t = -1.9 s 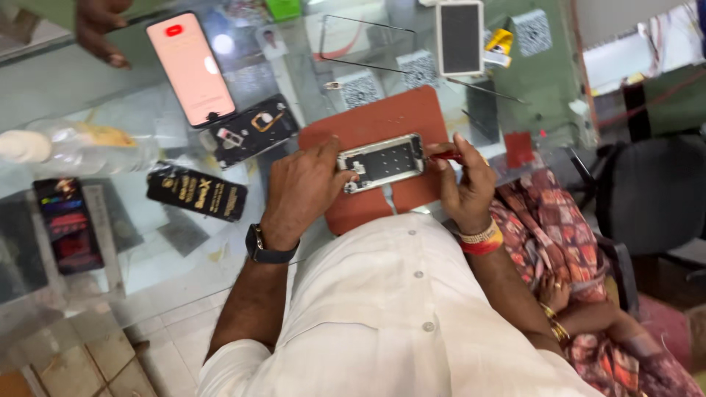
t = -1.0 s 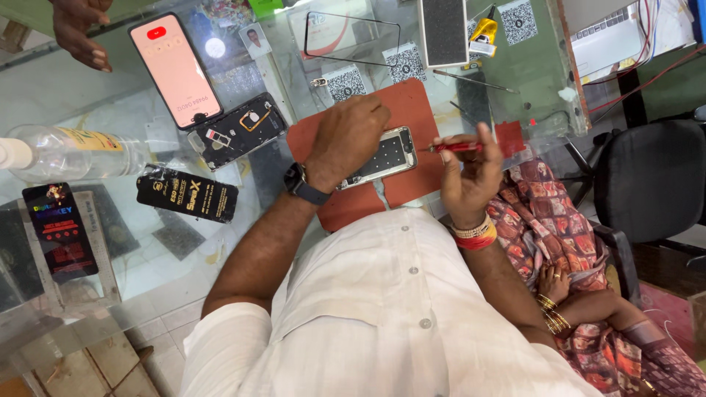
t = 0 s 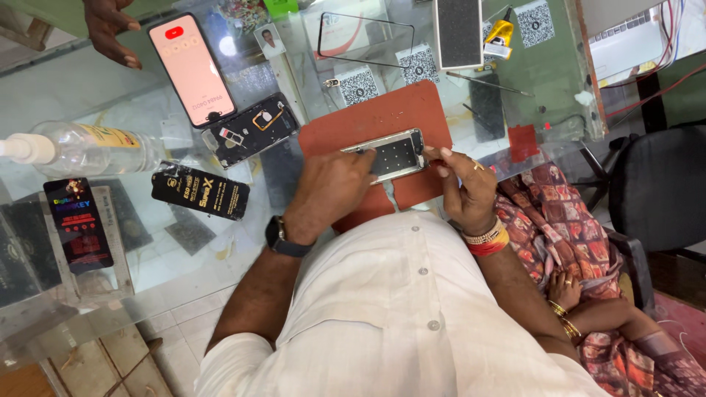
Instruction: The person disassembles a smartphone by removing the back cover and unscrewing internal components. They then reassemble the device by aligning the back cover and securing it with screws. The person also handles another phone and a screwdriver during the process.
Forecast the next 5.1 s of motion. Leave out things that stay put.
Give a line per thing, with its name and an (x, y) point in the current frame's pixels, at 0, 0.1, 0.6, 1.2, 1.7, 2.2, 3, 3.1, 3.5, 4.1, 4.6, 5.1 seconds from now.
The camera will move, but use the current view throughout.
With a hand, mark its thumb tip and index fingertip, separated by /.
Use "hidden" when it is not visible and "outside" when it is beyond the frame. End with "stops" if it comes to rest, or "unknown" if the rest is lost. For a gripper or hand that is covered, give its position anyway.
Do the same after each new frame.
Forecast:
opened smartphone with exposed silver frame: (384, 158) (383, 159) (379, 159) (379, 159) (379, 158) (382, 153) (383, 155) (383, 153) (391, 155) (384, 159) (393, 163) (407, 157)
small red screwdriver: (443, 159) (440, 160) (441, 162) (442, 159) (436, 160) (439, 157) (455, 158) (455, 158) (469, 138) (476, 99) (470, 108) (470, 108)
left hand: (374, 180)/(371, 152) (359, 170)/(351, 139) (325, 153)/(317, 149) (336, 157)/(319, 108) (355, 173)/(351, 173) (395, 189)/(394, 183) (398, 181)/(398, 178) (403, 174)/(401, 172) (400, 133)/(399, 133) (357, 162)/(355, 133) (365, 181)/(366, 136) (366, 165)/(342, 145)
right hand: (439, 164)/(441, 149) (434, 168)/(437, 153) (441, 164)/(437, 149) (441, 162)/(447, 141) (440, 159)/(444, 139) (437, 156)/(443, 136) (450, 163)/(472, 138) (451, 162)/(477, 137) (461, 141)/(497, 119) (472, 99)/(484, 105) (410, 173)/(411, 131) (422, 161)/(437, 157)

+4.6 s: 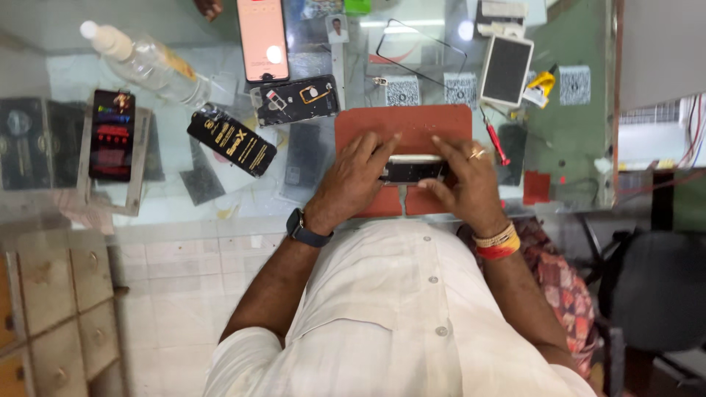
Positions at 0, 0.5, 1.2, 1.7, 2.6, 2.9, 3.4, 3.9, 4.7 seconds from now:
opened smartphone with exposed silver frame: (411, 169) (426, 164) (403, 185) (369, 146) (370, 138) (372, 139) (374, 141) (379, 145) (384, 140)
left hand: (380, 178)/(395, 136) (385, 164)/(370, 139) (399, 183)/(410, 151) (328, 136)/(352, 126) (385, 141)/(374, 123) (389, 144)/(376, 121) (390, 149)/(378, 123) (391, 142)/(383, 125) (396, 139)/(389, 119)
right hand: (423, 183)/(436, 144) (439, 173)/(453, 172) (417, 182)/(414, 158) (382, 162)/(393, 163) (403, 175)/(397, 173) (402, 177)/(399, 178) (401, 179)/(398, 180) (403, 170)/(404, 170) (406, 154)/(404, 151)

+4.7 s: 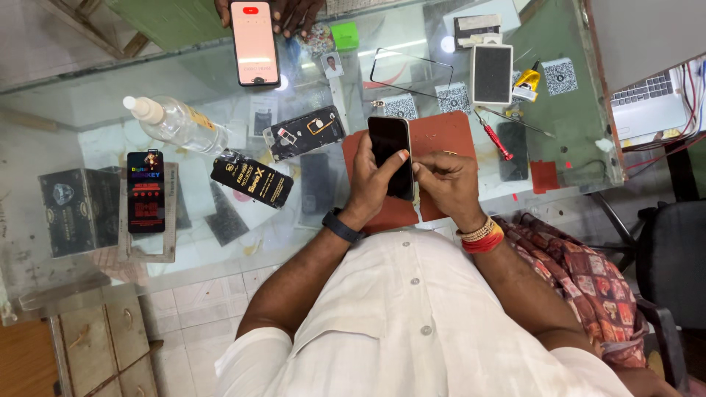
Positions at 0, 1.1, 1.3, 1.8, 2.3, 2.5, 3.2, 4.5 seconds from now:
opened smartphone with exposed silver frame: (392, 156) (406, 164) (408, 163) (415, 166) (419, 166) (421, 178) (425, 180) (432, 192)
left hand: (403, 153)/(393, 136) (424, 174)/(407, 142) (425, 174)/(407, 138) (429, 177)/(413, 141) (420, 187)/(414, 135) (417, 194)/(424, 143) (412, 194)/(436, 153) (424, 184)/(436, 173)
right hand: (414, 165)/(412, 162) (433, 154)/(429, 145) (437, 153)/(439, 131) (446, 146)/(443, 135) (452, 168)/(446, 157) (456, 187)/(450, 177) (454, 190)/(451, 171) (455, 194)/(451, 191)

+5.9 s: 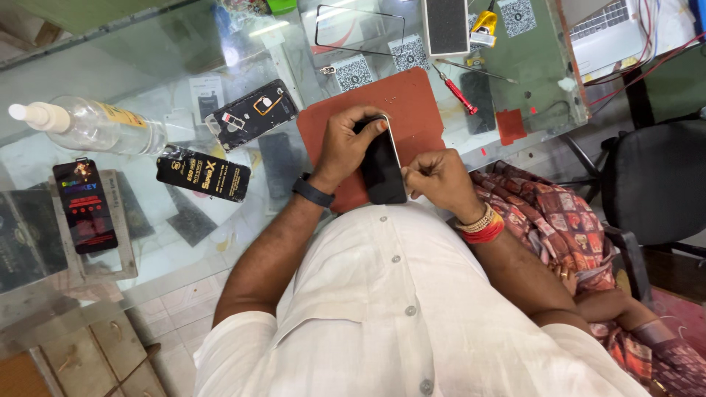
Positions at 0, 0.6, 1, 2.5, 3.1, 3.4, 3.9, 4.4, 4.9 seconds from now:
opened smartphone with exposed silver frame: (379, 160) (380, 165) (381, 159) (361, 128) (358, 133) (357, 132) (356, 129) (356, 122) (352, 123)
left hand: (387, 122)/(387, 117) (387, 120)/(387, 126) (381, 109)/(383, 115) (309, 76)/(320, 101) (319, 75)/(324, 99) (316, 78)/(324, 98) (320, 97)/(325, 59) (308, 102)/(332, 47) (309, 105)/(329, 49)
right hand: (406, 169)/(409, 180) (398, 140)/(392, 138) (399, 119)/(394, 136) (406, 150)/(400, 147) (399, 159)/(386, 147) (398, 157)/(388, 149) (390, 165)/(389, 152) (383, 173)/(399, 175) (383, 177)/(395, 189)

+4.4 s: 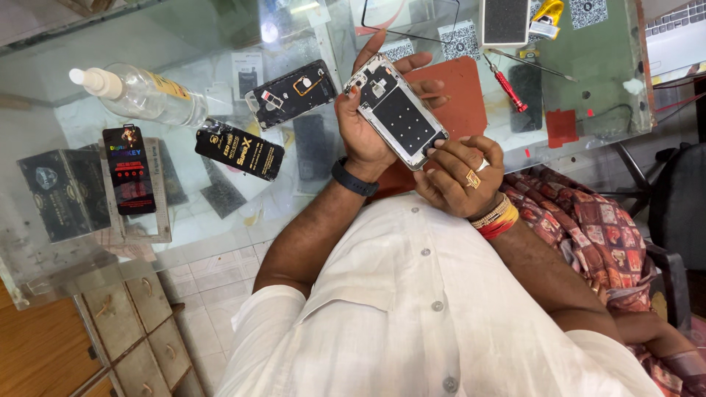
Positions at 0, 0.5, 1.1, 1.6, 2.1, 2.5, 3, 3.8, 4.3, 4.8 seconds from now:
opened smartphone with exposed silver frame: (396, 111) (392, 111) (394, 113) (395, 114) (395, 115) (392, 115) (378, 117) stops
small red screwdriver: (506, 86) (506, 86) (506, 86) (506, 86) (506, 86) (506, 86) (504, 81) (451, 135) (433, 153) (431, 152)
left hand: (349, 87)/(380, 30) (351, 90)/(376, 32) (354, 97)/(379, 36) (351, 92)/(380, 36) (352, 88)/(376, 41) (351, 93)/(373, 37) (349, 94)/(352, 62) (327, 83)/(346, 60) (339, 81)/(347, 59) (340, 81)/(347, 60)
right hand: (417, 166)/(434, 170) (417, 170)/(428, 184) (419, 169)/(438, 187) (418, 170)/(433, 187) (420, 166)/(422, 156) (419, 168)/(430, 160) (508, 100)/(522, 89) (459, 125)/(462, 102) (427, 153)/(448, 131) (423, 153)/(437, 134)

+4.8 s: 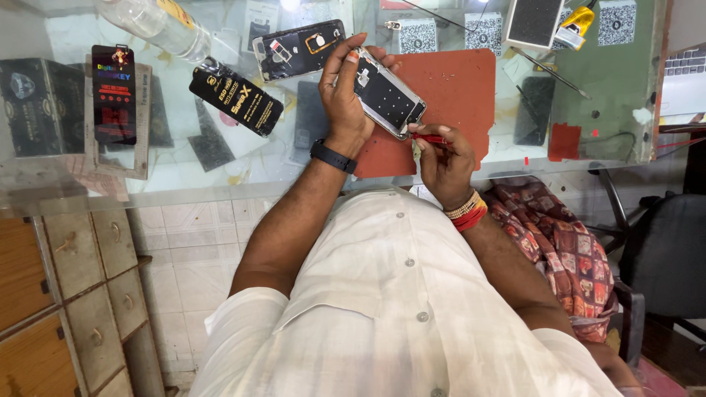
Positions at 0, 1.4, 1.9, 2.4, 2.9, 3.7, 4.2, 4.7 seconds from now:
small red screwdriver: (430, 138) (417, 140) (418, 143) (413, 142) stops
right hand: (421, 139)/(440, 120) (415, 142)/(427, 133) (422, 142)/(431, 125) (413, 145)/(425, 134) (417, 147)/(424, 135) (408, 147)/(421, 136) (418, 147)/(419, 141) (418, 144)/(421, 136)

